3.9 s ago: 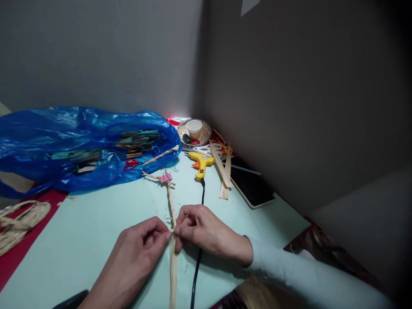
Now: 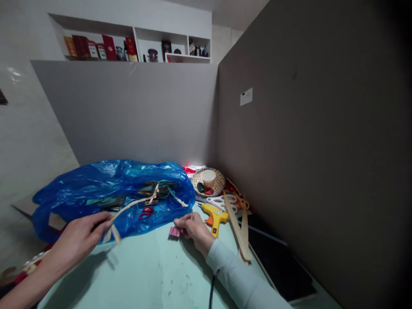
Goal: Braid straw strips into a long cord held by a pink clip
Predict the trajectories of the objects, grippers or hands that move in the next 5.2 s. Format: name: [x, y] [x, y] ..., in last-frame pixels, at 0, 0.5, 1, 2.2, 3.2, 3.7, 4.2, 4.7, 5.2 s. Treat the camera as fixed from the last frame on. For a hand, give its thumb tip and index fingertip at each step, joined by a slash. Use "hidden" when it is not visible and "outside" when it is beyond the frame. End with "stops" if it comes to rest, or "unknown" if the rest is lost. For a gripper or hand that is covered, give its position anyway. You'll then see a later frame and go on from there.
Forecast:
braided straw cord: [132, 204] [172, 216] [174, 214] [174, 212] [174, 215] [171, 215] [164, 216] [164, 219] [163, 216]
flat straw strip: [236, 228] [236, 228] [236, 228] [236, 228] [236, 228] [236, 228] [236, 228] [227, 206] [212, 236]
left hand: [117, 219]/[117, 225] [171, 236]/[168, 244] [175, 234]/[173, 234] [179, 233]/[174, 246] [173, 240]/[172, 245] [175, 244]/[176, 243] [180, 252]/[171, 256] [182, 251]/[177, 254] [180, 248]/[177, 253]

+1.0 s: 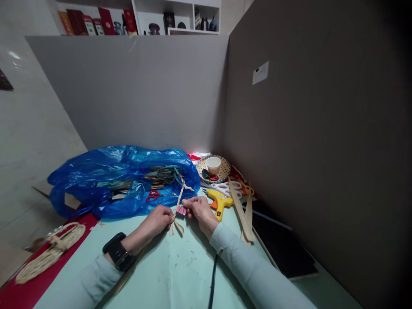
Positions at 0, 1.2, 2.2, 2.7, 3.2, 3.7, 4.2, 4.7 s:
braided straw cord: [180, 197] [180, 196] [179, 198] [177, 198] [170, 198] stops
flat straw strip: [241, 212] [241, 212] [241, 212] [241, 212] [241, 212] [233, 191] [218, 217] [188, 218]
left hand: [180, 215]/[179, 215] [185, 214]/[180, 225] [179, 220]/[178, 224] [181, 223]/[182, 222] [186, 230]/[177, 233] [188, 230]/[183, 232] [186, 227]/[183, 231] [185, 227]/[184, 230]
right hand: [182, 199]/[181, 202] [180, 202]/[185, 211] [182, 205]/[183, 209] [182, 205]/[181, 211] [183, 235]/[182, 224] [241, 203]/[239, 203] [224, 233]/[221, 220] [192, 230]/[196, 226]

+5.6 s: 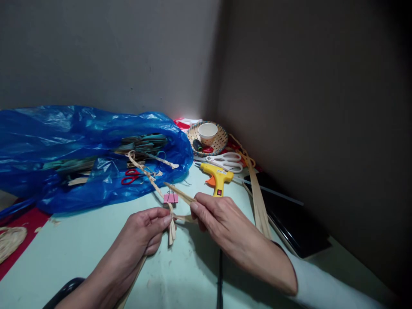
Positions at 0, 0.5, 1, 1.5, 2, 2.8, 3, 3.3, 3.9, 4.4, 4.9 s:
flat straw strip: [182, 195] [182, 220] [183, 222] [178, 219] [177, 240] [175, 288] [175, 289] [177, 290] [183, 293] [190, 295] [187, 307]
left hand: [179, 216]/[173, 220] [179, 215]/[175, 218] [177, 211]/[170, 223] [179, 214]/[173, 223] [182, 220]/[184, 221] [179, 221]/[180, 219] [181, 223]/[178, 213] [175, 220]/[165, 210] [170, 224]/[168, 223] [168, 221]/[166, 236] [176, 251]/[185, 250]
right hand: [192, 204]/[199, 225] [194, 230]/[198, 240] [185, 231]/[200, 241] [190, 224]/[190, 233] [179, 238]/[178, 235] [175, 214]/[175, 225] [170, 220]/[170, 231] [168, 221]/[173, 233] [171, 223]/[169, 234] [175, 223]/[177, 232] [173, 227]/[170, 238]

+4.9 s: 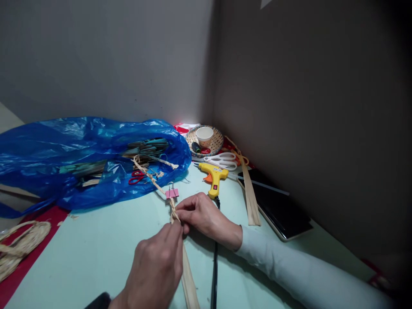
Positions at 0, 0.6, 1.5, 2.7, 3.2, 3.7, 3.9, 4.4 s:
flat straw strip: [189, 279] [172, 229] hidden [165, 264] [156, 262] [154, 274] stops
flat straw strip: [250, 195] [250, 195] [250, 195] [250, 195] [251, 204] [180, 214] [175, 215] [180, 216]
left hand: [178, 232]/[185, 234] [179, 255]/[187, 237] unknown
right hand: [175, 216]/[173, 225] [178, 216]/[173, 223] [183, 211]/[183, 219] [185, 218]/[189, 223] [244, 162]/[243, 163] [189, 211]/[191, 222] [184, 212]/[189, 219] [185, 212]/[188, 226]

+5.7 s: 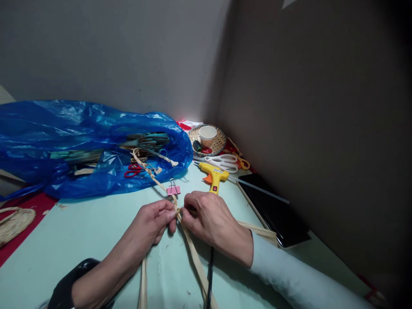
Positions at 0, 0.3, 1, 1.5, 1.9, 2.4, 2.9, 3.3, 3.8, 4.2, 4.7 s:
flat straw strip: [144, 283] [152, 284] [186, 281] [153, 289] [140, 288] [139, 304] [159, 291] [173, 282] [189, 272] stops
flat straw strip: [259, 231] [261, 233] [251, 228] [252, 265] [208, 268] [222, 278] [221, 278] [220, 275] [216, 276] [216, 275] [214, 272]
left hand: [181, 208]/[177, 216] [181, 209]/[178, 217] [180, 212]/[180, 217] [181, 211]/[179, 215] [179, 211]/[177, 215] [175, 214]/[175, 207] [173, 219]/[173, 234] [170, 245]/[180, 233] [178, 216]/[174, 208] [184, 215]/[182, 217] [187, 215]/[182, 222]
right hand: [187, 211]/[191, 218] [188, 212]/[190, 220] [182, 221]/[180, 221] [177, 243]/[170, 234] [176, 210]/[175, 220] [174, 214]/[176, 226] [175, 214]/[173, 231] [176, 216]/[174, 225] [179, 215]/[179, 227] [176, 214]/[178, 227] [179, 214]/[172, 227]

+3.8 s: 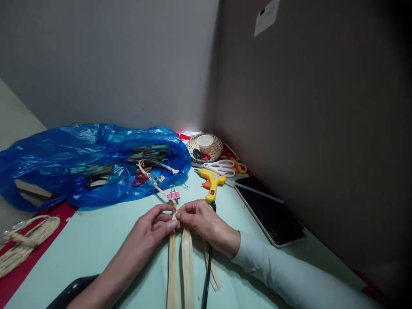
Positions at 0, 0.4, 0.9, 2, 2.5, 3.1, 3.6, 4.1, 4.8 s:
flat straw strip: [187, 266] [191, 265] [190, 265] [183, 229] [186, 258] [199, 268] [202, 263] [203, 267] [205, 261]
flat straw strip: [212, 270] [211, 268] [211, 267] [172, 223] [181, 268] [187, 269] [194, 265] [194, 270] [185, 264]
left hand: [177, 217]/[174, 211] [182, 216]/[181, 218] [185, 216]/[181, 223] [176, 216]/[179, 217] [178, 216]/[177, 216] [174, 219]/[172, 231] [177, 221]/[175, 236] [168, 255]/[186, 233] [182, 217]/[178, 217]
right hand: [178, 217]/[178, 227] [175, 215]/[177, 227] [179, 216]/[173, 228] [185, 253]/[174, 242] [173, 216]/[171, 224] [174, 216]/[177, 226] [180, 217]/[177, 223] [179, 218]/[175, 228] [177, 218]/[174, 228]

